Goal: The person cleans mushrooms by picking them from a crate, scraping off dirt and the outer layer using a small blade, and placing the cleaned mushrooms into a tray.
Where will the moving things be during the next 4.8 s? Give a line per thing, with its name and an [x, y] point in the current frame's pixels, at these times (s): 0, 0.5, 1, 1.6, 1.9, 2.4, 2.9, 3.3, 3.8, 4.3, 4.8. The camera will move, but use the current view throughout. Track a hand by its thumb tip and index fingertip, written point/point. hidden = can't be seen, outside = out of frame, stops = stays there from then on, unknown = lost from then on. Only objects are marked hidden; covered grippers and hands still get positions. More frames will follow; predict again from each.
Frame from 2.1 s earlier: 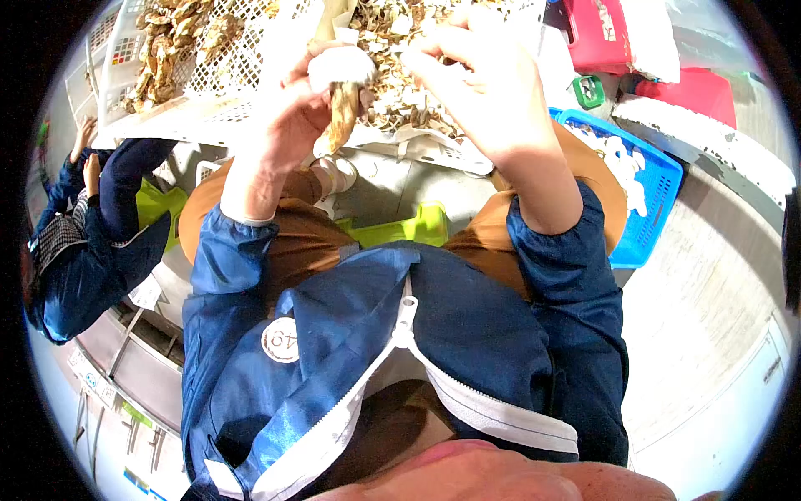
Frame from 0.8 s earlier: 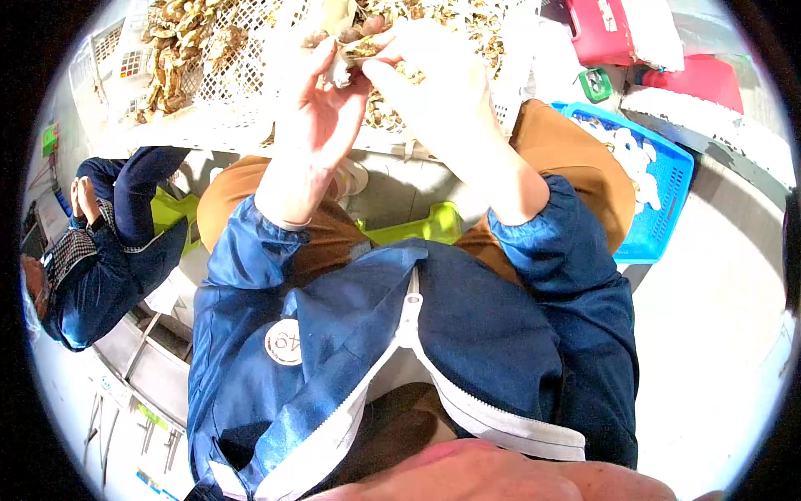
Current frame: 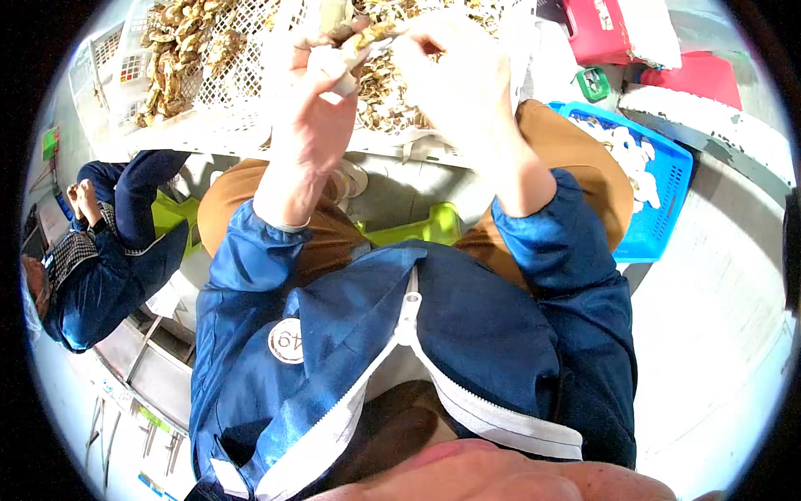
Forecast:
long-stemmed white-capped mushroom: [349, 54] [315, 44] [357, 50] [352, 57] [350, 63] [360, 77] [357, 69] [359, 69] [369, 76] [369, 73] [359, 69]
small metal blade: hidden hidden hidden hidden [374, 59] [367, 63] [361, 67] [370, 61] [383, 53] [375, 66] [367, 79]
left hand: [329, 65]/[328, 30] [272, 49]/[305, 26] [328, 53]/[358, 26] [310, 65]/[347, 41] [308, 62]/[347, 49] [338, 66]/[357, 45] [333, 65]/[355, 43] [336, 74]/[357, 49] [354, 77]/[369, 47] [360, 85]/[368, 49] [337, 76]/[360, 53]
right hand: [404, 44]/[413, 44] [427, 21]/[430, 18] [379, 73]/[387, 63] outside [399, 55]/[403, 52] [383, 90]/[389, 82] [374, 76]/[378, 73] [424, 30]/[430, 24] [401, 49]/[410, 41] [396, 42]/[400, 36] [453, 3]/[461, 9]

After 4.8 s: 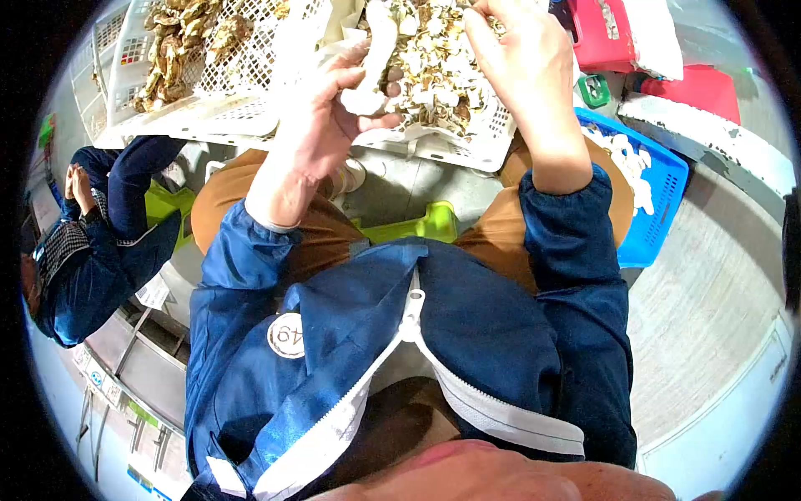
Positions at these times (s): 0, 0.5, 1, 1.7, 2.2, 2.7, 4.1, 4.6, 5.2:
long-stemmed white-capped mushroom: [376, 63] [372, 58] [365, 55] [395, 61] [366, 65] [365, 62] [363, 76] [357, 72] [353, 68]
small metal blade: [388, 73] [380, 85] [371, 68] [414, 55] [429, 30] [375, 87] hidden hidden hidden
left hand: [354, 68]/[376, 46] [358, 63]/[374, 40] [357, 64]/[360, 38] [389, 92]/[390, 60] [348, 61]/[368, 46] [336, 58]/[360, 44] [348, 54]/[376, 59] [331, 53]/[372, 61] [328, 55]/[373, 58]
right hand: [481, 5]/[488, 12] [400, 86]/[406, 73] [385, 74]/[386, 62] [431, 58]/[440, 54] [438, 46]/[443, 39] [387, 89]/[397, 79] [387, 73]/[397, 68] [427, 45]/[439, 44] [432, 43]/[435, 41]

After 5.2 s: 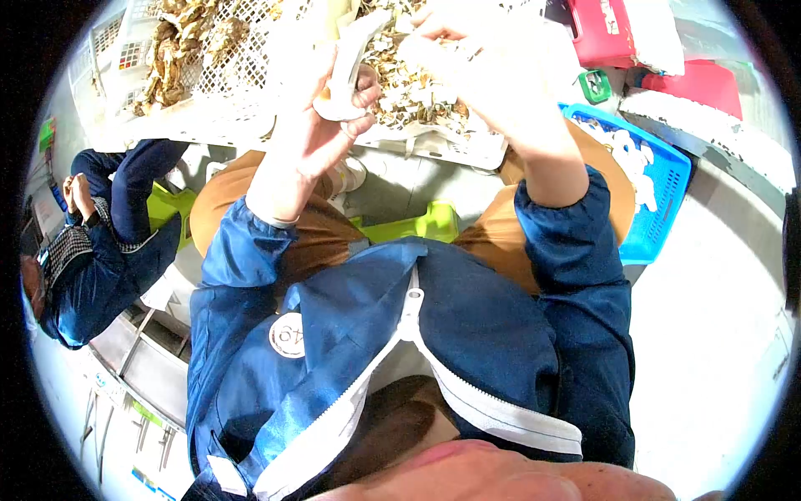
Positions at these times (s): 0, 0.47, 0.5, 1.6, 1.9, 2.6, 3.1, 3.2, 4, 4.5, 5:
long-stemmed white-capped mushroom: [347, 68] [356, 67] [354, 69] [644, 160] hidden hidden hidden hidden hidden hidden hidden
small metal blade: hidden hidden hidden hidden hidden [676, 106] [331, 34] [327, 42] outside [362, 17] outside
stubby dirty brown mushroom: hidden hidden hidden outside outside outside [284, 47] [299, 40] [59, 172] hidden hidden
left hand: [322, 55]/[366, 57] [333, 62]/[368, 61] [330, 63]/[364, 61] [196, 28]/[211, 13] outside outside [242, 36]/[313, 5] [265, 31]/[319, 17] [58, 161]/[68, 126] [75, 176]/[77, 166] [283, 11]/outside
right hand: [423, 40]/[427, 38] [440, 22]/[441, 15] [446, 20]/[443, 10] [642, 159]/[642, 161] [613, 191]/[609, 193] [695, 109]/[686, 108] [340, 46]/[356, 35] [336, 49]/[353, 35] outside [363, 16]/[372, 13] outside

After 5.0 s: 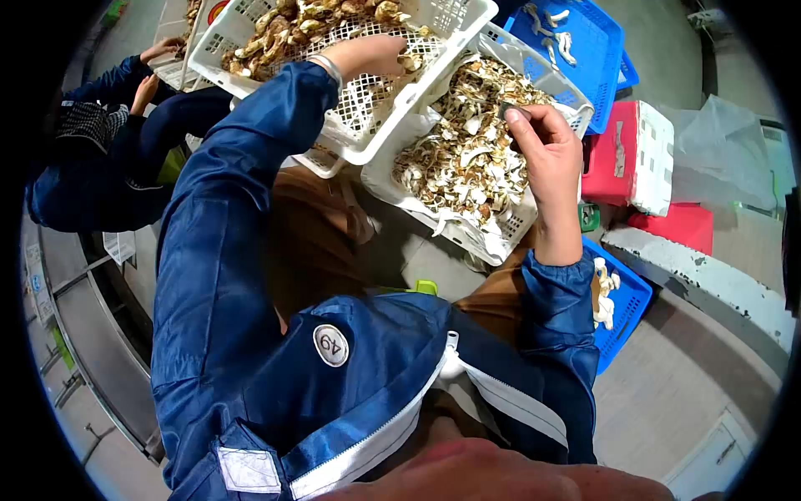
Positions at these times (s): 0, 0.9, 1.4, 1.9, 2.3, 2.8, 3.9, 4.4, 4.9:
small metal blade: [506, 110] [508, 118] [525, 121] [535, 119] [518, 104] [539, 104] [482, 110] [480, 109] [490, 114]
large thick-stemmed brown mushroom: [340, 56] [348, 53] [416, 59] [472, 104] [501, 116] [491, 109] [154, 56] hidden hidden
small brown mushroom: [409, 60] [376, 95] stops
brown-capped mushroom with pale stem tip: hidden hidden hidden hidden hidden hidden hidden [269, 29] [256, 6]
left hand: [401, 69]/[398, 51] [340, 69]/[350, 35] [358, 25]/[373, 44] [448, 67]/[466, 74] [461, 78]/[484, 101] [468, 97]/[469, 94] [146, 55]/[154, 49] [252, 38]/[266, 19] [269, 7]/outside
right hand: [509, 114]/[513, 117] [511, 124]/[514, 128] [530, 126]/[531, 131] [535, 133]/[539, 130] [526, 113]/[524, 107] [549, 114]/[544, 95] [490, 108]/[491, 111] [488, 107]/[488, 109] [496, 118]/[495, 119]

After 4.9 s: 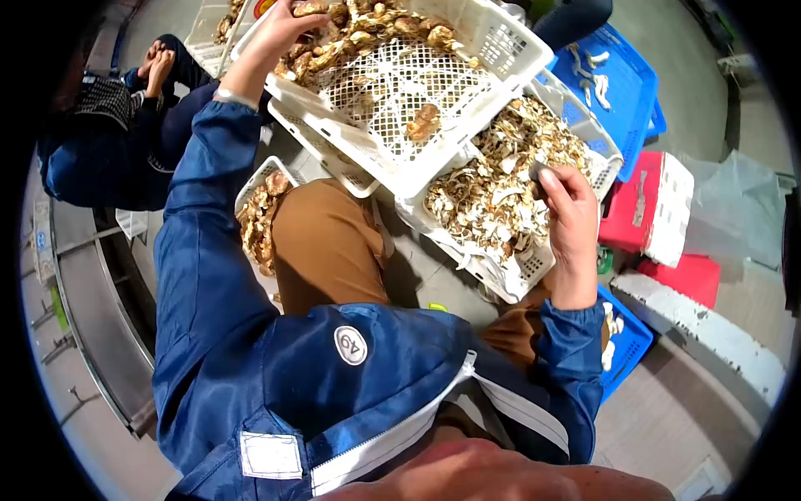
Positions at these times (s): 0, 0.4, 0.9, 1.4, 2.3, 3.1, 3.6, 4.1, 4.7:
small metal blade: [538, 170] [555, 204] [551, 209] [534, 201] [534, 213] [544, 210] [542, 210] [558, 198] hidden
brown-capped mushroom with pale stem tip: [315, 11] [501, 172] [530, 207] [514, 200] [502, 195] [499, 201] [504, 191] [515, 202] [513, 207]
left hand: [330, 15]/outside [487, 135]/[516, 158] [531, 175]/[542, 182] [512, 174]/[518, 176] [504, 174]/[518, 187] [507, 184]/[520, 190] [500, 176]/[522, 183] [522, 189]/[533, 193] [519, 195]/[530, 200]
right hand: [544, 176]/[542, 176] [559, 215]/[566, 213] [557, 218]/[562, 215] [540, 212]/[543, 206] [541, 220]/[546, 217] [549, 215]/[547, 211] [549, 222]/[556, 221] [567, 208]/[569, 207] [543, 214]/[548, 208]

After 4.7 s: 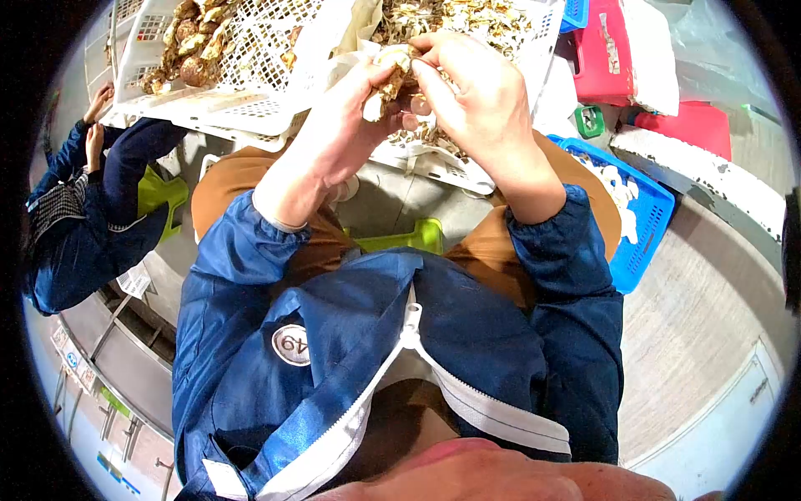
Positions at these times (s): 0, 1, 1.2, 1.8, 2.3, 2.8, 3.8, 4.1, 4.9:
small metal blade: hidden [421, 63] [422, 61] [435, 50] [421, 54] [425, 54] [433, 55] [418, 60] [427, 57]
left hand: [384, 60]/[415, 60] [371, 56]/[387, 47] [380, 58]/[394, 40] [365, 51]/[394, 47] [391, 65]/[406, 53] [375, 55]/[402, 54] [368, 58]/[402, 55] [375, 58]/[406, 53] [381, 61]/[405, 58]
right hand: [424, 66]/[429, 56] [437, 69]/[443, 64] [437, 66]/[440, 61] [457, 52]/[468, 50] [437, 62]/[437, 50] [465, 47]/[473, 46] [457, 53]/[467, 55] [432, 68]/[438, 58] [441, 68]/[443, 58]

